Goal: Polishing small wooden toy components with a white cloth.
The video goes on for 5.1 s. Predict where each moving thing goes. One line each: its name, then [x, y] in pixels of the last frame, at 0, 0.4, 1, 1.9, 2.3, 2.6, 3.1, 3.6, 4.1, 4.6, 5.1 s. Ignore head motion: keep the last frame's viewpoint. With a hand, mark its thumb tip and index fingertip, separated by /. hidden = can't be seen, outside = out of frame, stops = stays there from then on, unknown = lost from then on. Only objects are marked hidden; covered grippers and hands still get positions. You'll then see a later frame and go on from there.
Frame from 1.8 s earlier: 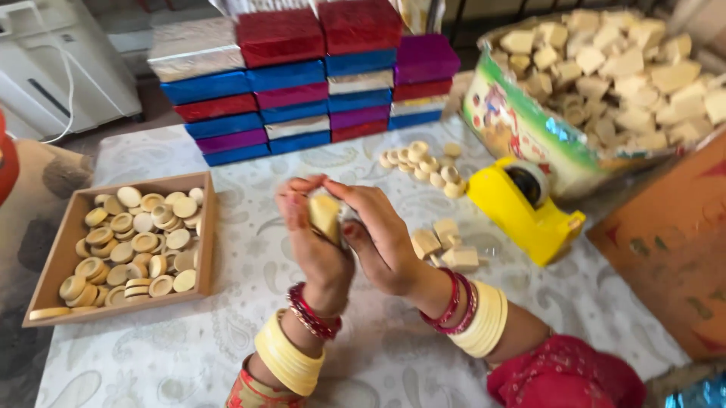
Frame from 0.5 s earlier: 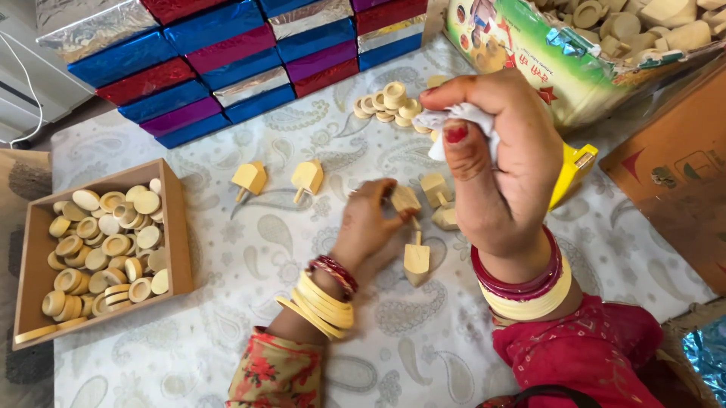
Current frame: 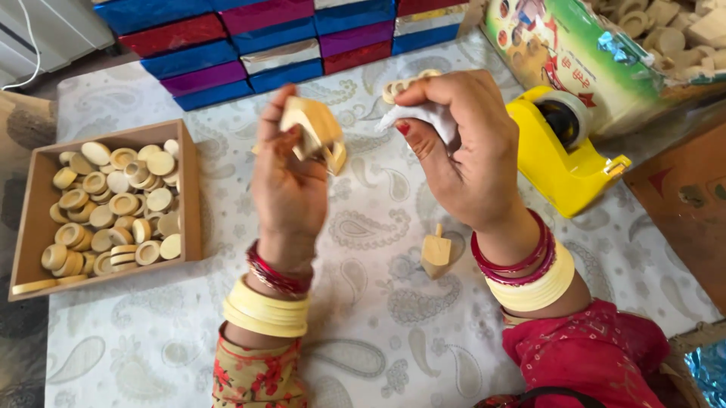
white cloth: [422, 119] [288, 163] [302, 150] [320, 193] [349, 171] [339, 201] [313, 169] [347, 130] [361, 127] [338, 139] [317, 150]
wooden spinning top: [310, 125] [275, 134] [282, 126] [290, 170] [293, 188] [313, 210] [282, 160] [321, 141] [350, 161] [287, 163] [281, 129]
left hand: [290, 128]/[288, 90] [262, 137]/[282, 106] [265, 133]/[322, 109] [242, 165]/[301, 107] [249, 121]/[285, 113] [258, 156]/[304, 103] [256, 168]/[307, 119] [328, 139]/[346, 118] [328, 136]/[373, 118] [304, 176]/[293, 113] [273, 139]/[277, 98]
right hand: [393, 124]/[409, 102] [322, 195]/[287, 166] [323, 180]/[296, 141] [327, 224]/[315, 180] [354, 209]/[345, 209] [334, 230]/[327, 170] [342, 220]/[330, 152] [378, 158]/[350, 101] [389, 167]/[374, 128] [347, 166]/[325, 134] [334, 173]/[318, 110]

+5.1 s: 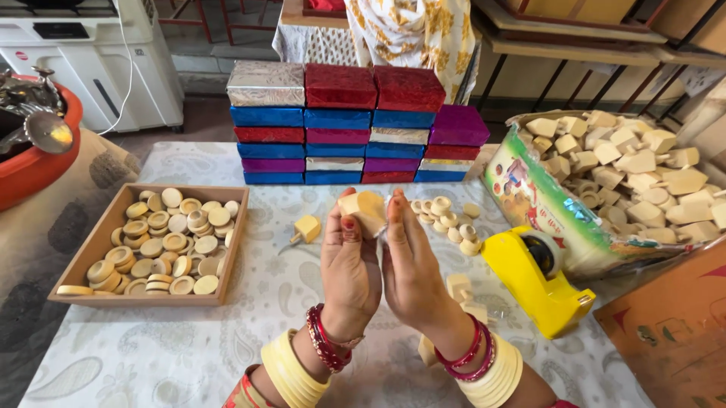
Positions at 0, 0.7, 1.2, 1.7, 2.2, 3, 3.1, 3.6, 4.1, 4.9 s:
white cloth: [383, 230] [409, 242] [416, 243] [407, 260] [414, 251] [415, 253] [437, 252] stops
wooden spinning top: [345, 245] [345, 245] [345, 245] [345, 245] [345, 245] [345, 245] [345, 245] [345, 245] [345, 245] [307, 234]
wooden spinning top: [307, 228] [307, 228] [307, 228] [307, 228] [307, 228] [307, 228] [307, 228] [307, 228] [310, 226] [273, 217]
wooden spinning top: [365, 212] [385, 229] [390, 227] [379, 250] [381, 246] [302, 228] [271, 223] [262, 234] [255, 242] [255, 242]
left hand: [345, 219]/[351, 193] [376, 228]/[386, 210] [385, 238]/[384, 210] [384, 252]/[382, 230] [382, 249]/[382, 235] [313, 239]/[293, 208] [284, 234]/[263, 209] [263, 231]/[259, 222] [312, 238]/[310, 218] [309, 231]/[318, 210]
right hand: [388, 249]/[395, 204] [411, 246]/[415, 196] [416, 245]/[425, 193] [408, 262]/[411, 208] [413, 262]/[419, 205] [423, 262]/[412, 206] [443, 265]/[426, 202] [457, 263]/[454, 192] stops

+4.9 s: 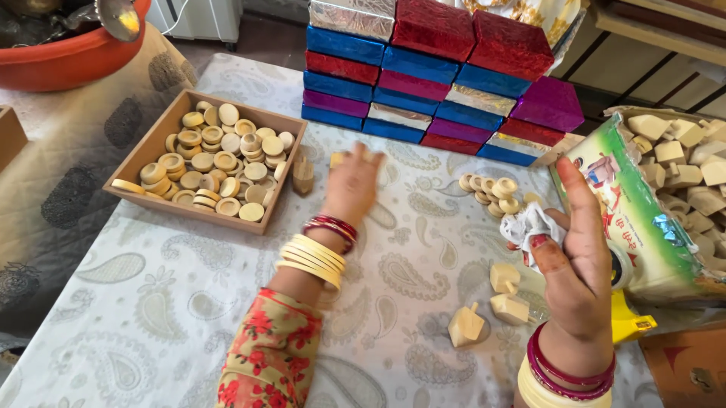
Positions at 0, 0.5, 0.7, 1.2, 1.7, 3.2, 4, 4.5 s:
white cloth: [529, 230] [535, 231] [560, 228] [587, 233] [500, 201] [531, 196] [505, 200] [533, 200]
wooden spinning top: [373, 180] [350, 168] stops
wooden spinning top: [466, 326] [466, 326] [466, 326] [481, 325] [473, 199] [515, 216] [483, 219] [512, 217]
left hand: [364, 175]/[378, 156] [344, 150]/[329, 126] [397, 180]/[387, 147] [469, 336]/[487, 312] [468, 200]/[476, 173] [495, 219]/[500, 208] [473, 206]/[471, 199] [505, 228]/[504, 191]
right hand: [537, 243]/[563, 167] [545, 244]/[570, 171] [565, 242]/[600, 167] [598, 248]/[601, 221] [492, 213]/[496, 181] [554, 207]/[520, 180] [500, 232]/[506, 179] [523, 233]/[521, 190]

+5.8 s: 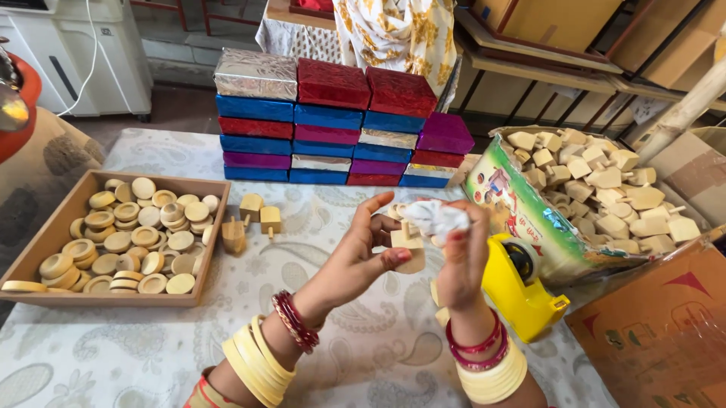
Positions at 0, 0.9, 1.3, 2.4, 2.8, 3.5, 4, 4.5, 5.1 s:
white cloth: [436, 218] [415, 256] [419, 266] [435, 218] [446, 240] [444, 235] [446, 237] [449, 239] [395, 238]
wooden spinning top: [408, 248] [408, 288] [398, 266] [412, 240] [412, 236] [408, 241] [408, 227] [349, 187] [356, 183]
left hand: [405, 252]/[393, 196] [410, 275]/[402, 210] [396, 246]/[399, 243] [394, 257]/[418, 224] [407, 254]/[401, 220] [407, 256]/[397, 226] [403, 252]/[393, 204] [337, 193]/[341, 192] [358, 195]/[352, 176]
right hand: [472, 226]/[453, 206] [437, 269]/[415, 257] [408, 270]/[416, 259] [438, 220]/[421, 208] [431, 250]/[440, 228] [440, 245]/[449, 220] [418, 221]/[396, 214] [467, 224]/[441, 202] [399, 241]/[392, 223]

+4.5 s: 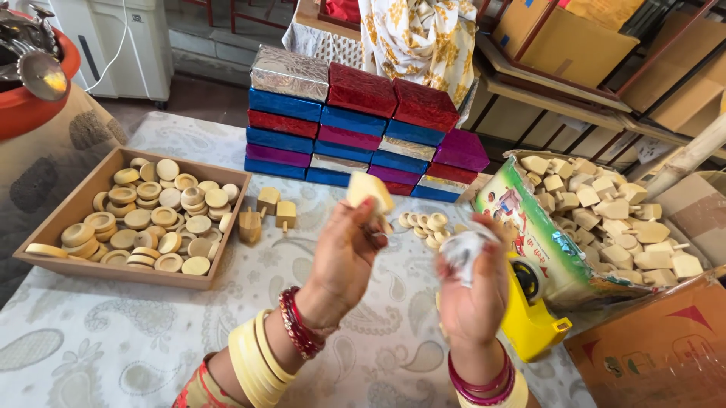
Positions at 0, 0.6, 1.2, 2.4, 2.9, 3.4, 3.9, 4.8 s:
white cloth: [462, 254] [408, 248] [389, 265] [424, 247] [405, 272] [500, 273] [517, 283] [592, 306]
wooden spinning top: [369, 195] [375, 192] [403, 212] [411, 230] [369, 232] [276, 233] [248, 255] [227, 248]
wooden spinning top: [449, 307] [449, 307] [449, 307] [449, 307] [449, 307] [449, 307] [449, 307] [353, 286]
left hand: [358, 200]/[361, 199] [377, 203]/[372, 185] [368, 211]/[404, 208] [394, 241]/[411, 227] [371, 232]/[382, 232] [290, 241]/[277, 216] [249, 247]/[247, 233] [388, 314]/[388, 309]
right hand: [481, 241]/[457, 218] [412, 252]/[408, 233] [389, 249]/[389, 244] [416, 267]/[421, 227] [391, 258]/[402, 239] [480, 266]/[490, 260] [490, 268]/[504, 266] [539, 269]/[538, 263]

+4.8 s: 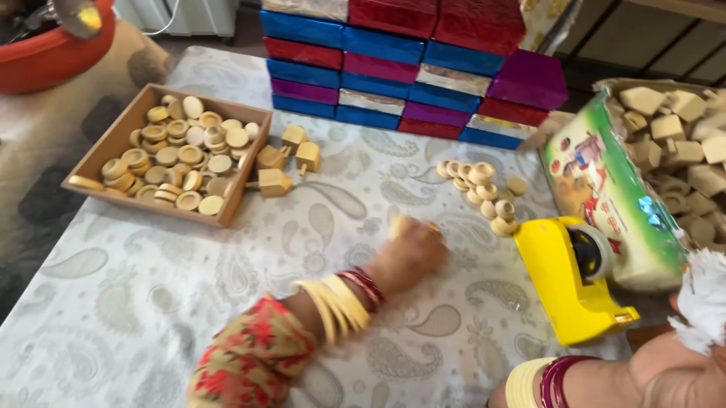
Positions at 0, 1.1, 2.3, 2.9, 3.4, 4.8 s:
white cloth: [703, 300] [407, 244] [409, 245] [428, 243] [417, 258] [389, 258]
wooden spinning top: [400, 228] [334, 196] stops
wooden spinning top: hidden [365, 242] [376, 236] [390, 242] [384, 247] hidden
left hand: [433, 261]/[433, 256] [397, 281]/[382, 238] [392, 261]/[380, 244] [387, 256]/[395, 240] [385, 259]/[393, 242] [391, 275]/[396, 241]
right hand: [624, 238]/[626, 229] [417, 252]/[398, 243] [425, 250]/[400, 232] [418, 254]/[409, 242] [415, 254]/[414, 222] [402, 269]/[380, 255]

